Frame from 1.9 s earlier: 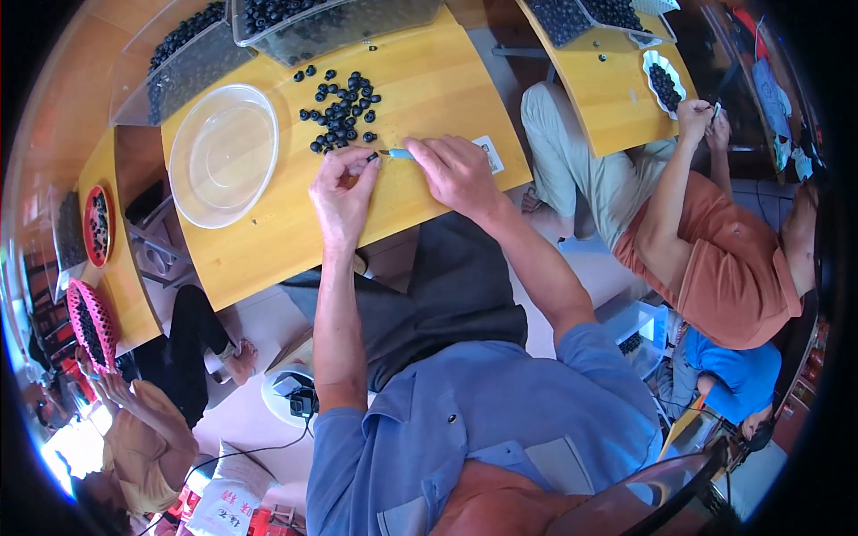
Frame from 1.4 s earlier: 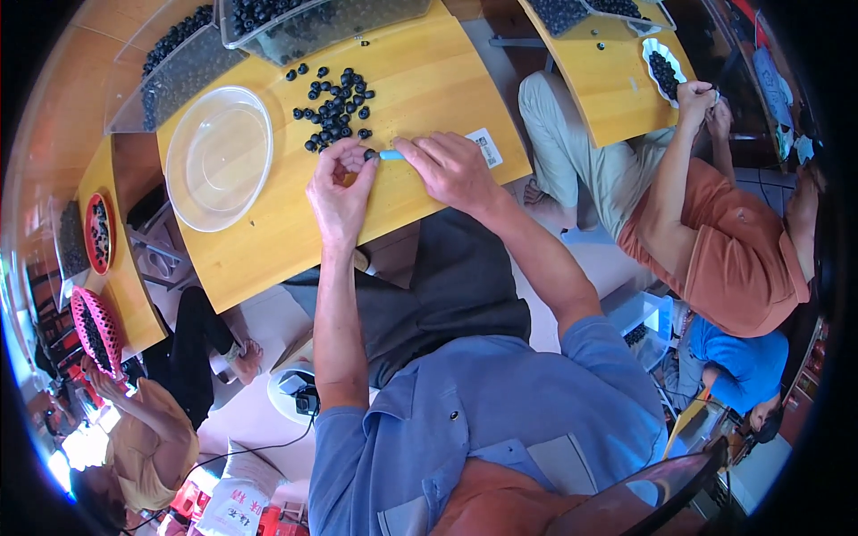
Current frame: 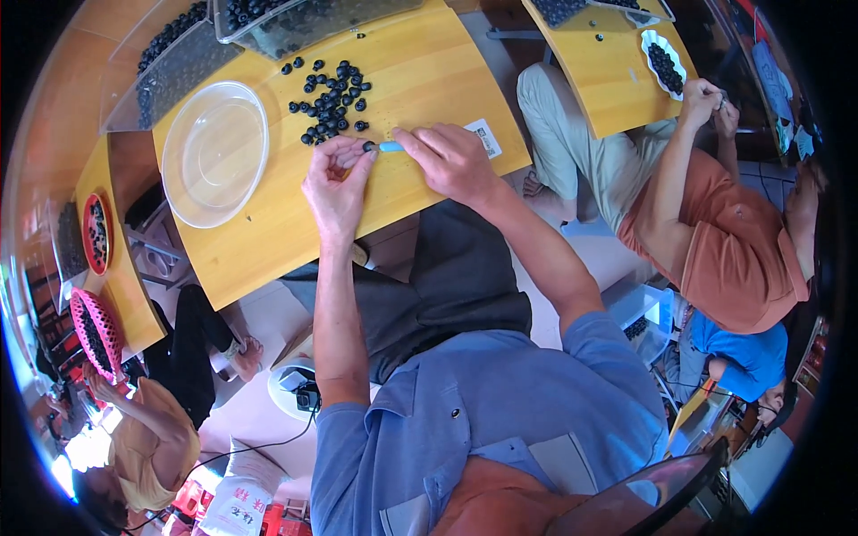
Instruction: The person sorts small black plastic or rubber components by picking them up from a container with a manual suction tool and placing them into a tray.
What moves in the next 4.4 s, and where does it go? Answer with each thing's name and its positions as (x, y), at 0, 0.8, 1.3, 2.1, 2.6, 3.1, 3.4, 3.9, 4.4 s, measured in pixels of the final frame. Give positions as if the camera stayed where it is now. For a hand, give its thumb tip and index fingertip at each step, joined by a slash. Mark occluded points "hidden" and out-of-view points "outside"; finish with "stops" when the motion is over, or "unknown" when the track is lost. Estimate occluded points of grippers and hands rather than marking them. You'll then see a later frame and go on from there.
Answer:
blue-handled hand tool: (390, 146) (406, 130) (397, 130) (394, 154) (392, 156) (392, 135) (400, 137) stops
small black component: (369, 146) (306, 144) (270, 144) (377, 156) (381, 161) (368, 166) (281, 172) (261, 169) (240, 167)
left hand: (371, 153)/(351, 136) (331, 153)/(323, 146) (272, 151)/(266, 141) (356, 159)/(355, 148) (359, 162)/(361, 149) (355, 165)/(352, 151) (285, 167)/(280, 153) (262, 142)/(255, 129) (359, 133)/(355, 116)
right hand: (415, 153)/(400, 131) (429, 138)/(413, 117) (423, 138)/(410, 119) (419, 150)/(404, 134) (418, 154)/(401, 138) (417, 142)/(405, 125) (422, 140)/(407, 124) stops

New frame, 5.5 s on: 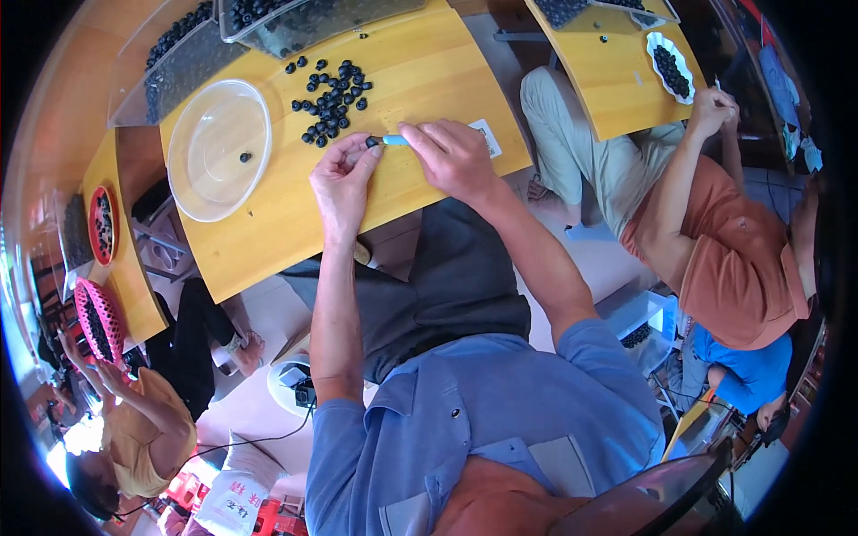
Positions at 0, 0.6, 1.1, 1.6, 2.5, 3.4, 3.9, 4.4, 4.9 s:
small black component: (371, 141) (371, 141) (374, 143) (352, 147) (262, 131) stops
small black component: (320, 141) (320, 141) (320, 141) (320, 141) (319, 143) (323, 156) (325, 158) (328, 160) (356, 149)
left hand: (374, 147)/(367, 135) (374, 147)/(365, 137) (377, 148)/(368, 140) (355, 155)/(345, 144) (321, 149)/(318, 138) (333, 160)/(325, 149) (327, 158)/(314, 153) (334, 165)/(321, 161) (360, 155)/(350, 149)

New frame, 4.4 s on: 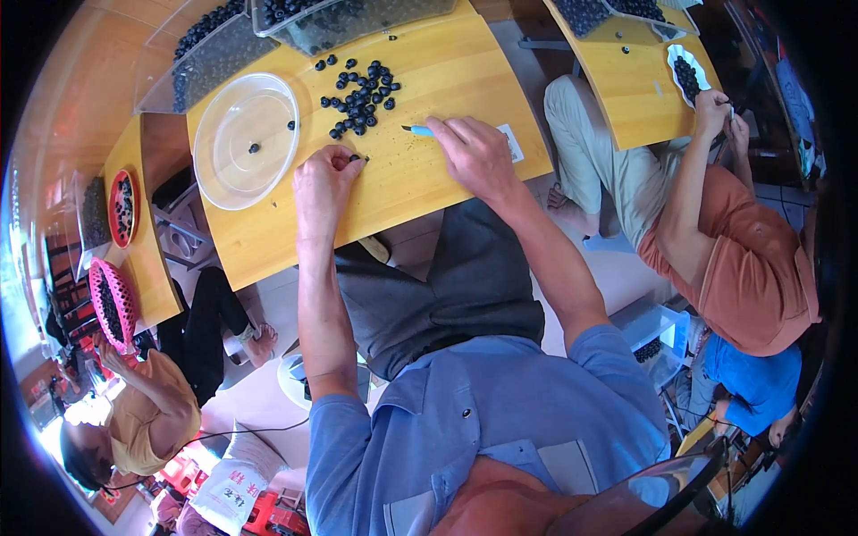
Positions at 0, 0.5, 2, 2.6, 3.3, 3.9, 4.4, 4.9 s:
blue-handled hand tool: (421, 130) (418, 138) (420, 133) (420, 134) (418, 135) (416, 143) stops
small black component: (354, 157) (382, 147) (277, 143) (236, 121) stops
small black component: (335, 133) (335, 133) (335, 133) (330, 140) (378, 141) (392, 144) stops
left hand: (360, 162)/(347, 157) (386, 154)/(377, 147) (281, 149)/(270, 141) (338, 143)/(331, 134) (383, 144)/(378, 131) (393, 149)/(385, 138) (400, 149)/(388, 139) (401, 150)/(390, 144)

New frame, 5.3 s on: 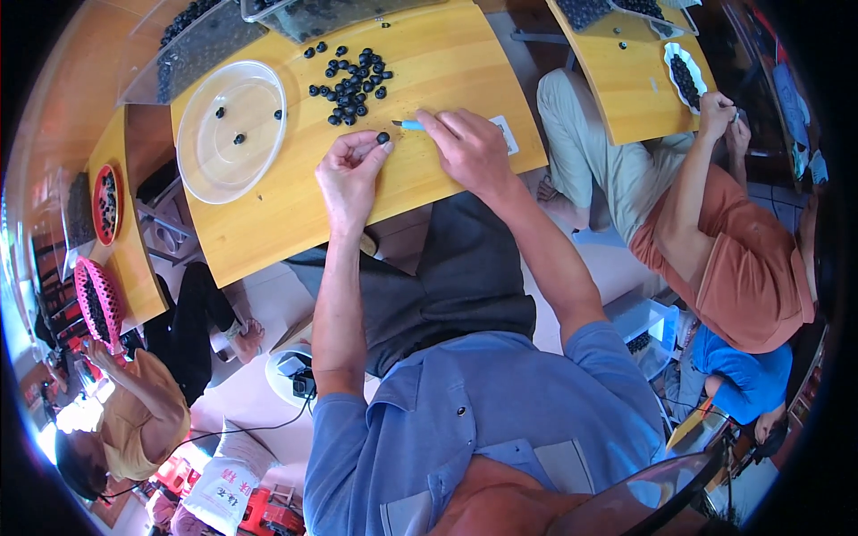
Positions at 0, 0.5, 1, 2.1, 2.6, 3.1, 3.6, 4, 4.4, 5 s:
small black component: (382, 137) (285, 131) (201, 134) stops
small black component: (349, 119) (349, 119) (351, 124) (362, 133) (384, 132) (394, 130) (358, 132) (234, 142) (233, 115) (233, 115)
small black component: (334, 119) (334, 119) (334, 119) (334, 119) (334, 119) (334, 119) (334, 119) (334, 119) (331, 121) (371, 133)
left hand: (387, 143)/(376, 135) (253, 138)/(241, 121) (349, 138)/(353, 122) (359, 139)/(358, 126) (382, 140)/(373, 132) (390, 137)/(380, 132) (351, 142)/(341, 132) (248, 132)/(235, 115) (339, 123)/(325, 121) (370, 140)/(362, 129)

